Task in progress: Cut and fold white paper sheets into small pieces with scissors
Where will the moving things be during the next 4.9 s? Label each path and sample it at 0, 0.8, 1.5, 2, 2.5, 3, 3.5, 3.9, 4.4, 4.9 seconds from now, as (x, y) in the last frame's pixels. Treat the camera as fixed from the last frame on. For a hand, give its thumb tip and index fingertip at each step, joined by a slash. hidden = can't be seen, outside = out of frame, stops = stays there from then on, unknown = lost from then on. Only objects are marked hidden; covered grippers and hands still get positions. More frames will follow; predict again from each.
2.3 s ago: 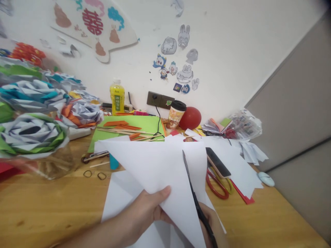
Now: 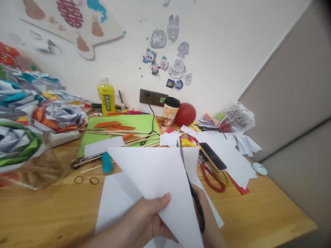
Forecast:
creased white paper sheet: (157, 180) (149, 164) (155, 186) (163, 200) (163, 205) (158, 206) (158, 221) (149, 189) (151, 176) (142, 176)
white paper offcut strip: (191, 169) (194, 176) stops
left hand: (171, 194)/(185, 199) (163, 177)/(172, 176) (165, 212)/(173, 194) (165, 247)/(177, 215) (132, 173)/(157, 190) (139, 185)/(145, 163) outside/(141, 204) (147, 190)/(153, 173) unknown

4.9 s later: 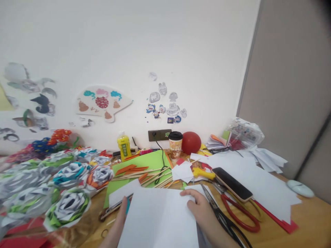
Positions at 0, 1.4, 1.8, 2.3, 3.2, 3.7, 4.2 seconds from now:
creased white paper sheet: (160, 220) (162, 231) (168, 234) (164, 237) (164, 247) (157, 244) (153, 241)
left hand: (142, 202)/(152, 213) (154, 217)/(160, 213) (159, 219)/(165, 216) (154, 214)/(159, 204) (153, 212)/(156, 222) (148, 208)/(151, 213) (142, 204)/(146, 207)
right hand: (190, 207)/(181, 196) (171, 215)/(176, 192) (173, 211)/(173, 202) (170, 211)/(169, 207) (180, 201)/(175, 216) (169, 214)/(179, 236) (161, 230)/outside

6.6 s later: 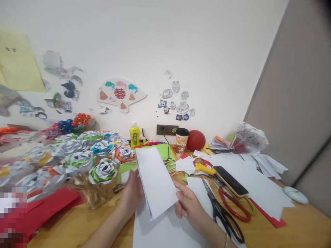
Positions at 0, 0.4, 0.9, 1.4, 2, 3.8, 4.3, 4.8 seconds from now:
creased white paper sheet: (156, 180) (150, 186) (153, 188) (164, 181) (168, 189) (169, 192) hidden hidden
black-handled scissors: (217, 207) (217, 207) (217, 207) (217, 207) (217, 207) (215, 203) (221, 202) (211, 202)
left hand: (137, 169)/(149, 168) (135, 179)/(163, 182) (156, 185)/(157, 176) (155, 181)/(155, 176) (158, 188)/(157, 187) (159, 189)/(157, 189) unknown
right hand: (176, 192)/(169, 184) (169, 196)/(164, 193) (157, 222)/(169, 182) (178, 192)/(174, 181) (225, 178)/(224, 172) (224, 211)/(220, 207) (227, 209)/(220, 192) (222, 210)/(215, 201)

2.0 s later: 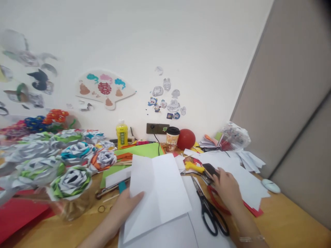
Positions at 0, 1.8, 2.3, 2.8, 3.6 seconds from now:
creased white paper sheet: (157, 192) (158, 194) hidden hidden (150, 184)
black-handled scissors: (206, 205) (203, 201) (208, 199) (200, 200) (203, 203)
right hand: (213, 176)/(211, 170) (211, 208)/(208, 205) (214, 206)/(207, 189) (209, 207)/(204, 198) (224, 190)/(221, 182)

